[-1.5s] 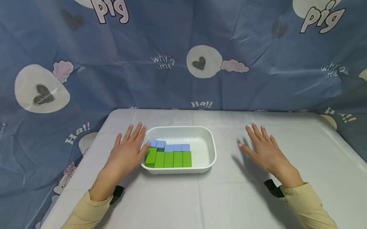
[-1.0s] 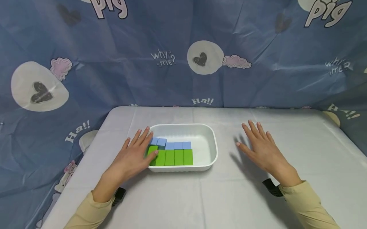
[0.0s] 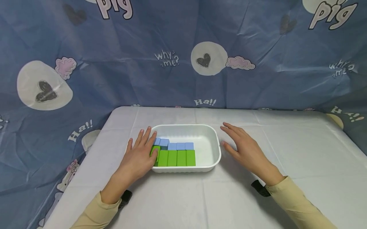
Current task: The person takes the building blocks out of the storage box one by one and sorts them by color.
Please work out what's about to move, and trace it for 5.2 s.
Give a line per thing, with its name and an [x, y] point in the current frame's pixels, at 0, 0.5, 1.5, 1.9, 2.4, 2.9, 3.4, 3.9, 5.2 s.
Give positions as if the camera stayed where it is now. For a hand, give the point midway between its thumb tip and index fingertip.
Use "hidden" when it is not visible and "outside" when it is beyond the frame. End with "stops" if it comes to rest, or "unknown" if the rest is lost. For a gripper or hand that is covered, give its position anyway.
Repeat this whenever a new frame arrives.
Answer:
light blue cube: [190, 146] [190, 146] [190, 146] [189, 146] [189, 144] [189, 143] [188, 139] [189, 134] [208, 130]
right hand: [218, 135] [201, 139] [185, 146] [183, 145] [183, 142] [185, 143] [183, 139] [184, 134] [205, 130]

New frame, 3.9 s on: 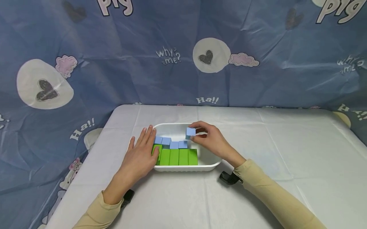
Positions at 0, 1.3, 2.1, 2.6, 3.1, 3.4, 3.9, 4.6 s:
light blue cube: [190, 133] [210, 130] [231, 133] [234, 137] stops
right hand: [186, 133] [207, 129] [226, 132] [230, 136] [232, 136] [234, 134] [231, 131] [200, 137]

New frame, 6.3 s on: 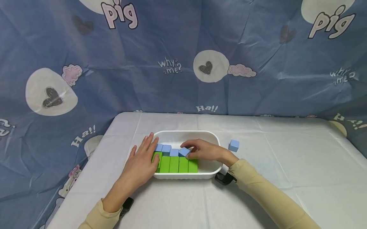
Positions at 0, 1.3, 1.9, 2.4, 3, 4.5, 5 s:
light blue cube: [184, 152] [184, 147] [185, 141] [191, 133] [208, 132] [250, 138] [253, 145]
right hand: [180, 152] [181, 147] [184, 141] [189, 134] [207, 132] [248, 136] [251, 143]

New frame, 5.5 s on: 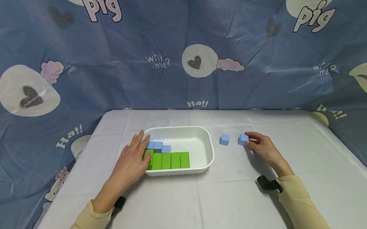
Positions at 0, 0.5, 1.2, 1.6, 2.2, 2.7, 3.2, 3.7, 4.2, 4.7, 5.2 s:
right hand: [242, 137] [245, 132] [236, 128] [224, 130] [201, 135] [180, 139] [169, 145] [165, 147] [166, 147] [166, 145] [168, 141]

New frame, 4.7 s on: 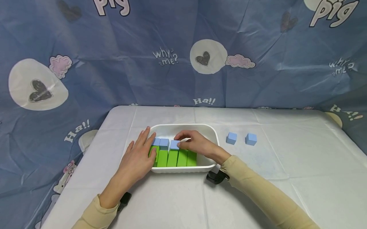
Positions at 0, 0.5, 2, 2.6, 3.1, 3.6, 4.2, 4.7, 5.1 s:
light blue cube: [175, 145] [177, 142] [196, 130] [212, 126] [230, 122] [248, 122] [264, 128] [269, 133] [268, 138]
right hand: [172, 143] [174, 139] [194, 127] [211, 123] [229, 120] [248, 120] [264, 124] [268, 130] [266, 133]

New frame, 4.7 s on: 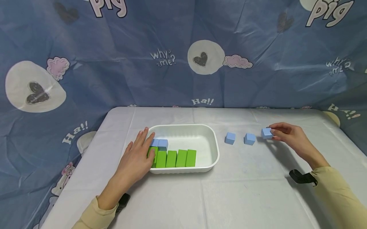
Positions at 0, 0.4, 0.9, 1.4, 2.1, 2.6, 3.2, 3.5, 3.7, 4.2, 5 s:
right hand: [266, 130] [264, 133] [265, 133] [268, 130] [254, 123] [235, 121] [210, 127] [197, 131] [190, 134] [177, 140] [163, 144]

